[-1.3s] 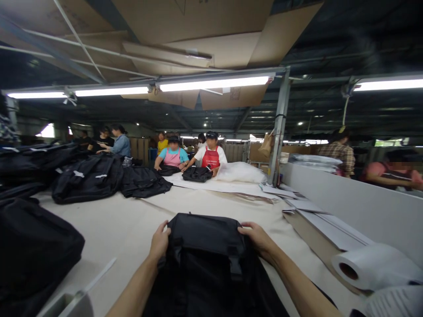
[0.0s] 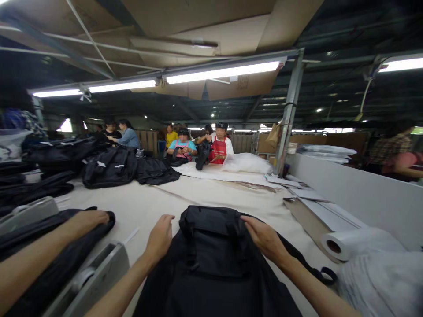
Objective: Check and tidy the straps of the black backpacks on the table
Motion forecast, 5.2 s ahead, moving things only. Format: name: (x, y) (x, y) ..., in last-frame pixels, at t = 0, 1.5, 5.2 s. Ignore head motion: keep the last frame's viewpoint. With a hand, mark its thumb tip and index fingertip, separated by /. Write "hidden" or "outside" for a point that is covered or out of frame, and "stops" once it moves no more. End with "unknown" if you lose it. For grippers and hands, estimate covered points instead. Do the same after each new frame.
black backpack: (213, 271) (210, 267) (219, 280)
left hand: (173, 224)/(178, 218) (184, 222)/(195, 227) unknown
right hand: (245, 225)/(237, 218) (169, 298)/(166, 314) (292, 298)/outside

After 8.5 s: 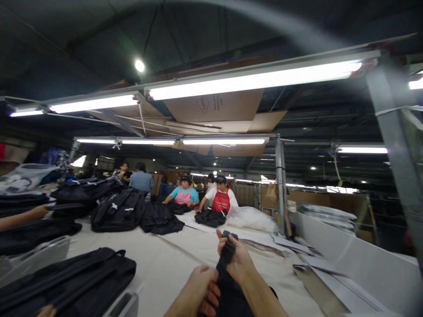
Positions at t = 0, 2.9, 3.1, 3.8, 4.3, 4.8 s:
black backpack: (231, 299) outside outside outside outside outside
right hand: (226, 234)/(219, 230) outside (220, 274)/(209, 277) (231, 232)/(227, 234) (230, 227)/(226, 229) (232, 227)/(228, 229)

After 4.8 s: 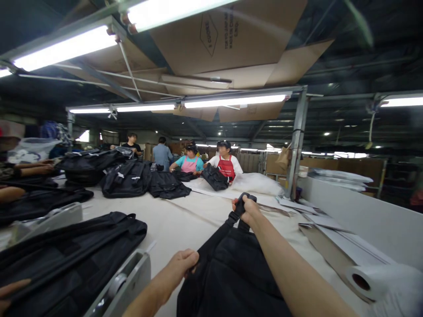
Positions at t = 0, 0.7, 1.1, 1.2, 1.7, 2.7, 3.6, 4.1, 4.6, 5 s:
black backpack: (231, 282) (234, 284) outside outside outside outside (268, 305) (279, 308) outside outside
left hand: (203, 250)/(196, 264) (192, 270)/(183, 284) (193, 270)/(191, 264) (207, 285)/(207, 276) outside outside outside outside outside outside
right hand: (242, 192)/(238, 194) (239, 199)/(234, 203) (291, 231)/(294, 238) (306, 249)/(309, 257) (304, 259)/(308, 269) (311, 225)/(303, 227) (308, 203)/(299, 205) (326, 220)/(312, 224) (383, 247)/(365, 249) (366, 227)/(367, 242)

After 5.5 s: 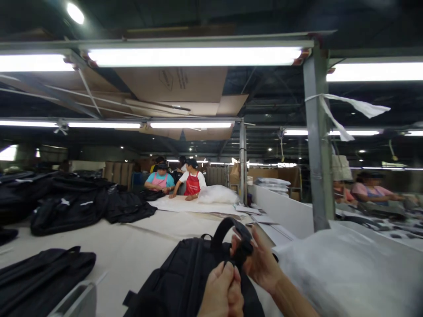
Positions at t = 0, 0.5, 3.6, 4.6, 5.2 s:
black backpack: (193, 286) (193, 287) (200, 309) (197, 314) (198, 313)
left hand: (233, 262)/(236, 279) (230, 274)/(234, 291) outside outside outside
right hand: (245, 226)/(235, 231) (247, 229)/(233, 231) (233, 267)/(232, 297) (231, 288)/(237, 279) outside

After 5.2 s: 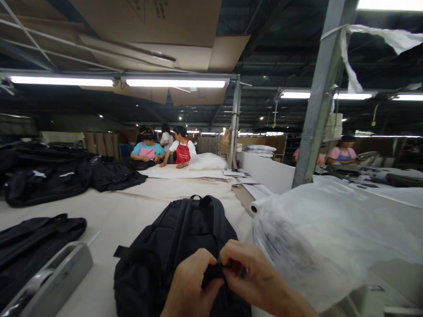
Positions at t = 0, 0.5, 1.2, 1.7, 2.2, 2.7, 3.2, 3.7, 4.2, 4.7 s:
black backpack: (182, 260) (185, 262) (194, 251) (197, 243) (194, 244) (191, 249) (189, 255) (189, 256) (190, 257) (193, 239)
left hand: (214, 279)/(217, 271) (215, 269)/(216, 262) (224, 227)/(220, 222) (221, 226)/(212, 225) (217, 241)/(210, 225) (202, 245)/(200, 230) (204, 228)/(199, 226) (210, 224)/(205, 227) (214, 205)/(206, 209) (204, 217)/(202, 209)
right hand: (232, 274)/(226, 274) (229, 265)/(228, 263) (230, 225)/(232, 223) (233, 207)/(232, 208) (227, 228)/(219, 228) (214, 240)/(199, 230) (211, 224)/(209, 235) (207, 249)/(197, 253) (216, 250)/(207, 241) (212, 229)/(205, 230)

